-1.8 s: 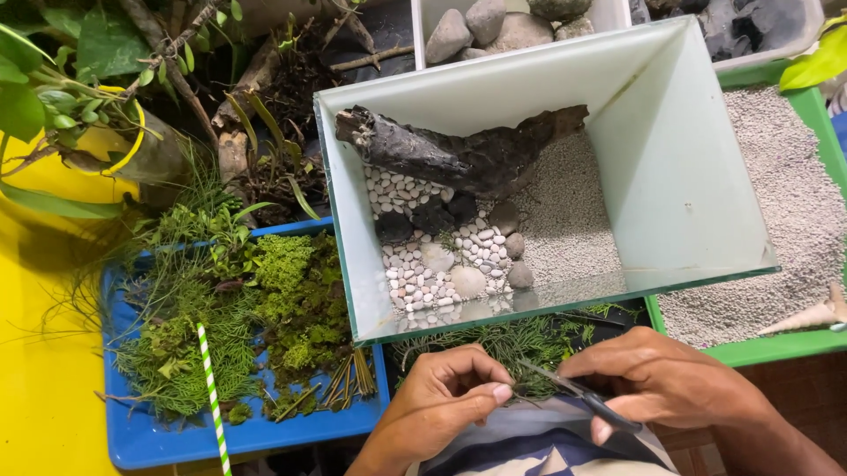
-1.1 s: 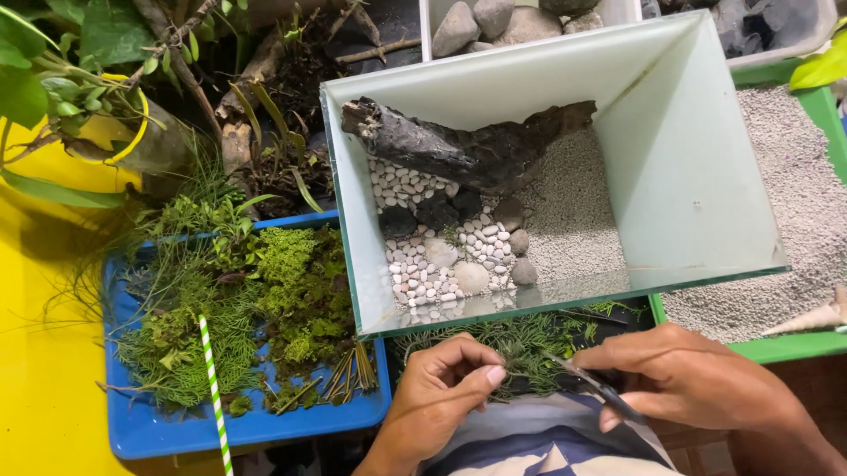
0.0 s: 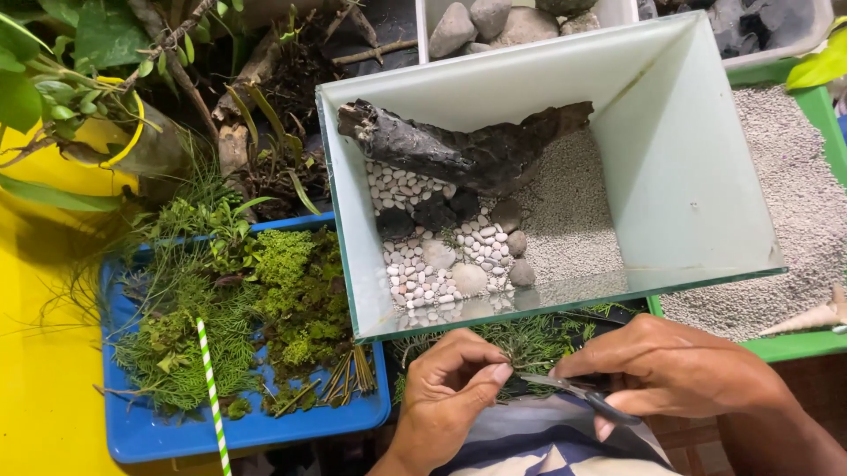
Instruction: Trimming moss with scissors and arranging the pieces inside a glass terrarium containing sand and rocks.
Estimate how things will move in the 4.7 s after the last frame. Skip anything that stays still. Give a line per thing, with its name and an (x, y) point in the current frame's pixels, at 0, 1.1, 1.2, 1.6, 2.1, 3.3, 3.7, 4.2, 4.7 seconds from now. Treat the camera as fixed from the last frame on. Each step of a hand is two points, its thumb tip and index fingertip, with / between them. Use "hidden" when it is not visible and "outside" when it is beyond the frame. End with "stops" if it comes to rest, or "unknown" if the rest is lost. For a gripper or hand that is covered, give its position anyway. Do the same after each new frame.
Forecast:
small green moss sprig: (520, 360) (524, 363) (524, 363) (518, 357) (528, 363) (516, 357) (521, 357) (521, 355) (511, 344)
left hand: (506, 369)/(509, 364) (513, 372)/(513, 370) (514, 372)/(514, 369) (508, 367)/(508, 363) (515, 371)/(518, 369) (510, 369)/(506, 365) (511, 372)/(506, 366) (513, 374)/(502, 364) (503, 357)/(496, 347)
right hand: (588, 428)/(552, 382) (596, 413)/(559, 379) (594, 418)/(558, 382) (609, 432)/(573, 379) (610, 407)/(575, 379) (615, 412)/(583, 374) (591, 433)/(558, 388) (594, 403)/(557, 371) (595, 407)/(563, 369)

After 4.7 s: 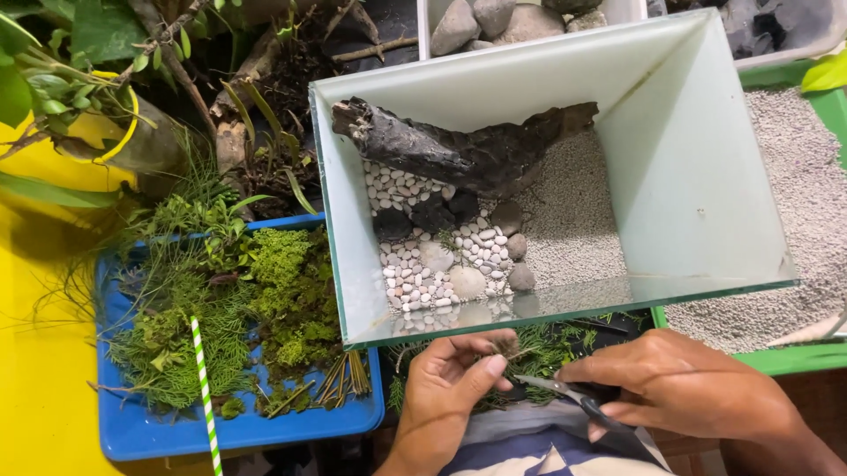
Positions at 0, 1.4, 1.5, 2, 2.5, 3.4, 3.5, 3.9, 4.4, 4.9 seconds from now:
black-handled scissors: (585, 402) (557, 383) (557, 382) (563, 383) (565, 352) (556, 351) stops
small green moss sprig: (508, 349) (497, 348) (497, 348) (500, 351) (493, 356) (481, 290) (487, 277) (492, 249) (497, 240) (497, 238)
metal tweezers: (602, 327) (602, 327) (602, 327) (602, 327) hidden hidden hidden hidden (596, 348) (697, 461)
left hand: (499, 363)/(492, 352) (490, 357)/(483, 345) (490, 358)/(482, 347) (495, 361)/(486, 348) (485, 372)/(481, 361) (462, 315)/(474, 275) (470, 291)/(481, 266) (471, 249)/(481, 252) (468, 242)/(480, 246) (466, 246)/(475, 247)
right hand: (593, 416)/(561, 376) (575, 403)/(546, 356) (572, 403)/(545, 356) (577, 399)/(549, 357) (580, 374)/(589, 347) (598, 334)/(616, 333) (593, 336)/(615, 337) (598, 337)/(621, 343) (620, 371)/(623, 359) (735, 458)/(692, 432)

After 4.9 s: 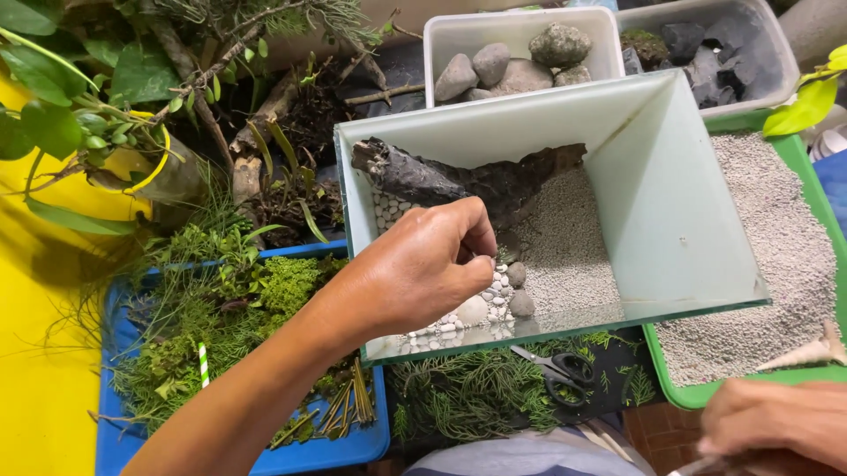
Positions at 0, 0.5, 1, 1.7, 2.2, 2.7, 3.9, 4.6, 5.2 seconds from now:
small green moss sprig: (503, 258) (501, 255) (497, 257) (510, 245) (510, 250) (513, 253) hidden (497, 310) (497, 312)
metal tweezers: (695, 467) (629, 216) (558, 177) (554, 249) (543, 252) (542, 256) (514, 295) (513, 301) (515, 302)
left hand: (475, 265)/(483, 267) (481, 261)/(516, 215) (492, 264)/(503, 260) (507, 232)/(490, 246) (506, 241)/(493, 251) (508, 247)/(498, 255) (473, 269)/(456, 276) stops
right hand: (731, 470)/(689, 445) (646, 237)/(638, 209) (596, 168)/(655, 177) (591, 267)/(639, 257) (583, 269)/(620, 259) (583, 273)/(624, 259) (537, 286)/(558, 283) (535, 294)/(557, 287) (538, 298)/(557, 291)

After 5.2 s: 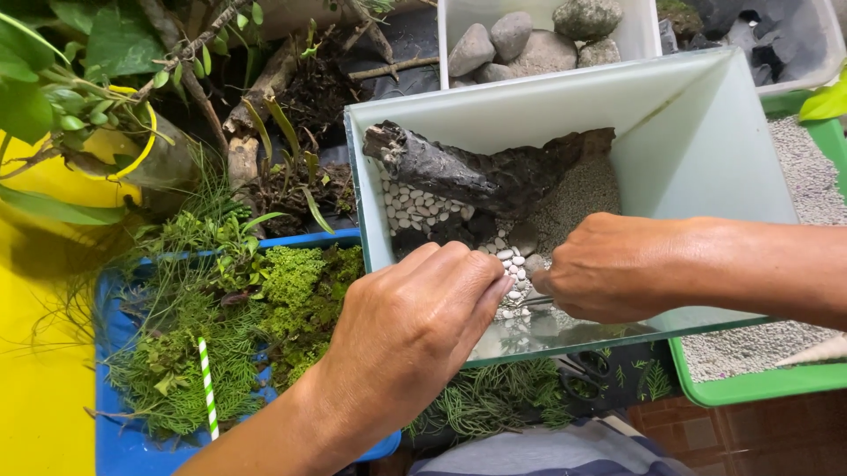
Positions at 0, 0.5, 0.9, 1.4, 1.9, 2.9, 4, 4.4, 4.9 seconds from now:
left hand: (506, 277)/(482, 289) (505, 276)/(482, 291) (507, 278)/(483, 291) (509, 278)/(483, 293) (507, 279)/(482, 293) (493, 318)/(497, 324) (486, 321)/(500, 317) (477, 334)/(496, 319) (477, 326)/(498, 317)

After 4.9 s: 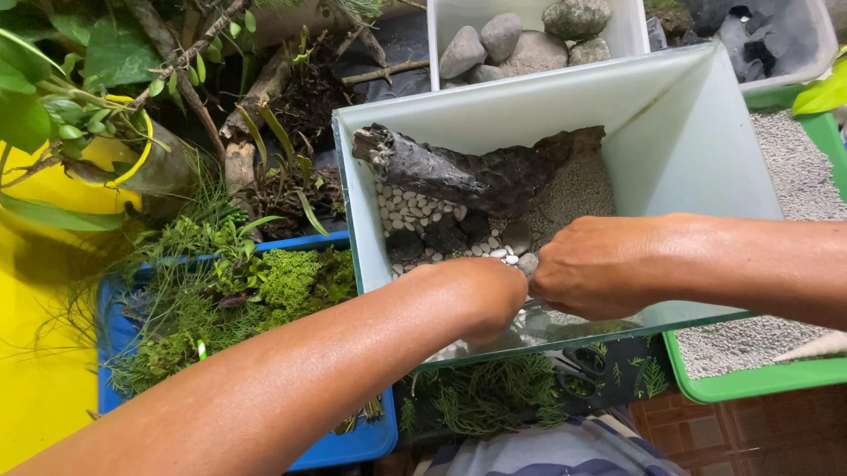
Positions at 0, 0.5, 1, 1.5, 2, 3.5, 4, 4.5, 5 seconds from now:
right hand: (540, 294)/(573, 296) (543, 293)/(570, 297) (543, 295)/(570, 295) (560, 283)/(583, 288) (548, 285)/(575, 294) (541, 294)/(572, 302) (544, 291)/(563, 301) (545, 289)/(568, 301) (551, 290)/(589, 296)

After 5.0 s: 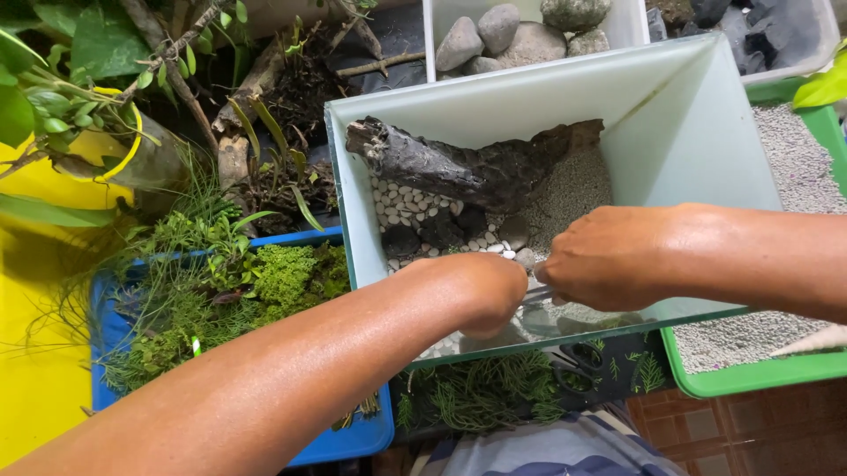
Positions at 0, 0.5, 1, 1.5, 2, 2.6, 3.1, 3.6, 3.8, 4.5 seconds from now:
black-handled scissors: (572, 365) (572, 365) (572, 365) (572, 365) (572, 365) (572, 365) (572, 365) (572, 365) (565, 361) (605, 377)
metal tweezers: (536, 295) (537, 297) (624, 200) (610, 358) (592, 347) (606, 332) (588, 333) hidden hidden hidden
left hand: (476, 319)/(493, 311) (461, 336)/(470, 349) outside (448, 440)/(452, 402) (438, 374)/(448, 345) (433, 373)/(431, 359) (441, 386)/(436, 369) (422, 366)/(416, 355) (437, 382)/(432, 360) (479, 359)/(480, 356)
right hand: (549, 285)/(587, 291) (559, 283)/(572, 283) (672, 239)/(672, 218) (651, 387)/(661, 374) (612, 370)/(627, 362) (613, 351)/(646, 359) (601, 350)/(620, 343) (601, 367)/(587, 341) (575, 382)/(573, 351) (616, 391)/(578, 349)

